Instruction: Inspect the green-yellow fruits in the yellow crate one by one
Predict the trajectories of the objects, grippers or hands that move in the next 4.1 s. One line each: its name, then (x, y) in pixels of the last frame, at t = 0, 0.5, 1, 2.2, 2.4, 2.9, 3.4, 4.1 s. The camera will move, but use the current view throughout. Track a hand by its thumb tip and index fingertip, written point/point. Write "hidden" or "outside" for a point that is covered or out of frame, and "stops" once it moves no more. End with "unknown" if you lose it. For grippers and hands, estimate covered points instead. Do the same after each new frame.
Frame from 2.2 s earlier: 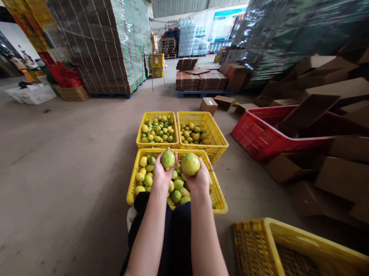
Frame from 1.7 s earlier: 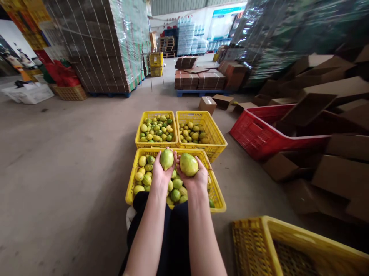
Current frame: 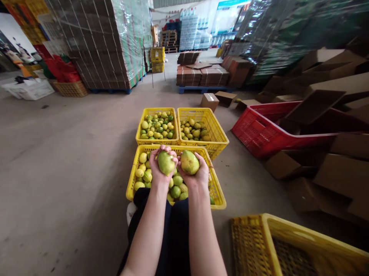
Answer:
small green-yellow lemon: (165, 163) (166, 163) (168, 163) (169, 164) (168, 164) (170, 156) (168, 155) (162, 153)
large blemished yellow-green lemon: (189, 163) (189, 163) (189, 162) (189, 163) (188, 163) (192, 162) (190, 159) (198, 156)
left hand: (162, 149)/(162, 150) (162, 151)/(162, 151) (158, 154)/(161, 154) (157, 155)/(161, 155) (159, 156)/(161, 156) (163, 150)/(166, 148) (163, 147)/(166, 145) (156, 147)/(161, 146)
right hand: (193, 153)/(188, 151) (193, 153)/(188, 152) (193, 152)/(188, 152) (194, 154)/(188, 152) (193, 152)/(189, 152) (198, 152)/(194, 155) (197, 154)/(193, 152) (202, 149)/(197, 149)

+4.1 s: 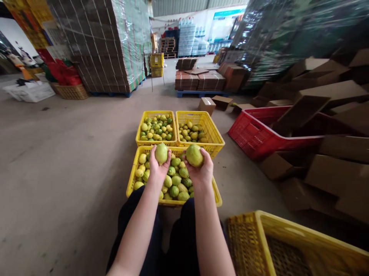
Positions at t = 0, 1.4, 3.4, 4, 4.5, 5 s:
small green-yellow lemon: (161, 153) (160, 151) (165, 114) stops
large blemished yellow-green lemon: (194, 155) (181, 157) (193, 165) (179, 180) (192, 129) hidden
right hand: (198, 148)/(194, 148) (186, 153)/(185, 151) (195, 157)/(192, 159) (177, 173)/(177, 175) (201, 131)/(200, 133) (187, 169)/(188, 167)

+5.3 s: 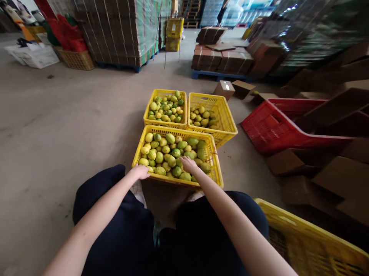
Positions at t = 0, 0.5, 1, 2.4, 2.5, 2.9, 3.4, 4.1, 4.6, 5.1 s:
large pale green-yellow lemon: hidden (181, 160) (188, 144) (205, 143) (206, 143) (211, 139) (214, 142) (205, 138) (207, 135) (209, 132)
round green lemon: hidden hidden hidden hidden (175, 161) (184, 125) (195, 138) (183, 128) (188, 121) (194, 126)
left hand: (150, 175)/(148, 174) (151, 174)/(149, 174) (147, 164)/(146, 160) unknown
right hand: (179, 164)/(180, 160) (179, 165)/(181, 160) (185, 143)/(188, 142) (208, 131)/(203, 135) (210, 130)/(204, 134) (214, 127)/(209, 130) (229, 127)/(210, 132) (216, 125)/(206, 131) unknown

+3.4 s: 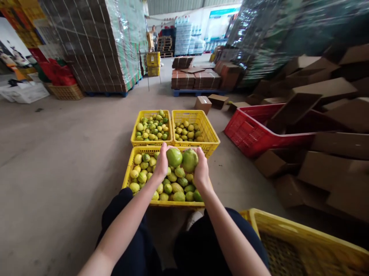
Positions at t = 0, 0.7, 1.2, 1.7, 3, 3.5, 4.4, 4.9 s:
large pale green-yellow lemon: (190, 160) (182, 157) (183, 154) (184, 151) (189, 156) (179, 167) (190, 159) (185, 152)
round green lemon: (174, 157) (162, 149) (164, 142) (170, 147) hidden hidden (163, 155) (162, 151)
left hand: (163, 141)/(179, 149) (155, 143)/(161, 141) (159, 136)/(167, 142) (179, 150)/(171, 141) unknown
right hand: (198, 145)/(185, 151) (189, 143)/(182, 150) unknown

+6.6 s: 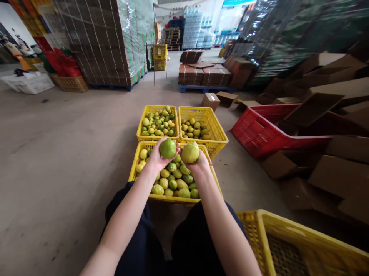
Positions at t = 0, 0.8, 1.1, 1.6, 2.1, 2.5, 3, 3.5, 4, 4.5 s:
large pale green-yellow lemon: (190, 153) (187, 153) (191, 153) (186, 153) (186, 155) (183, 156) (183, 157) (184, 159) (184, 159) (184, 148)
round green lemon: (168, 149) (164, 147) (161, 145) (162, 147) (163, 152) (161, 153) (161, 154) (160, 155) (161, 155) (159, 145)
left hand: (166, 138)/(173, 139) (160, 140)/(165, 135) (158, 135)/(159, 137) (160, 139)/(164, 139) (166, 140)/(168, 145) (164, 142)/(167, 148) (164, 142)/(168, 149) (165, 143)/(168, 151) (166, 142)/(167, 151) (155, 140)/(160, 137)
right hand: (193, 146)/(190, 143) (191, 147)/(187, 145) (196, 145)/(194, 146) (191, 143)/(186, 144) (188, 143)/(183, 147) (184, 145)/(180, 150) (185, 146)/(177, 153) (185, 147)/(177, 154) (185, 147)/(178, 155) (189, 141)/(183, 139)

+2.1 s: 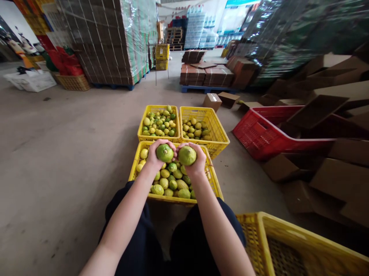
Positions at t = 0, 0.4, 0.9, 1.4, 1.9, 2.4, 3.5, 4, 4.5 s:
large pale green-yellow lemon: (187, 156) (185, 157) (184, 158) (185, 160) (185, 160) (185, 148) (179, 139) (174, 133) (183, 144)
round green lemon: (164, 153) (163, 154) (162, 154) (162, 155) (162, 155) (160, 145) (175, 146) (181, 145) (203, 144)
left hand: (167, 141)/(169, 146) (165, 142)/(169, 149) (166, 142)/(169, 150) (166, 143)/(169, 152) (167, 143)/(168, 151) (156, 140)/(161, 138) (168, 137)/(176, 136) (174, 134)/(167, 129) (192, 151)/(189, 137)
right hand: (190, 144)/(184, 148) (185, 146)/(182, 151) (186, 147)/(178, 154) (186, 148)/(179, 155) (186, 148)/(180, 155) (190, 142)/(184, 140) (173, 141)/(177, 130) (170, 148)/(178, 137) (196, 147)/(201, 135)

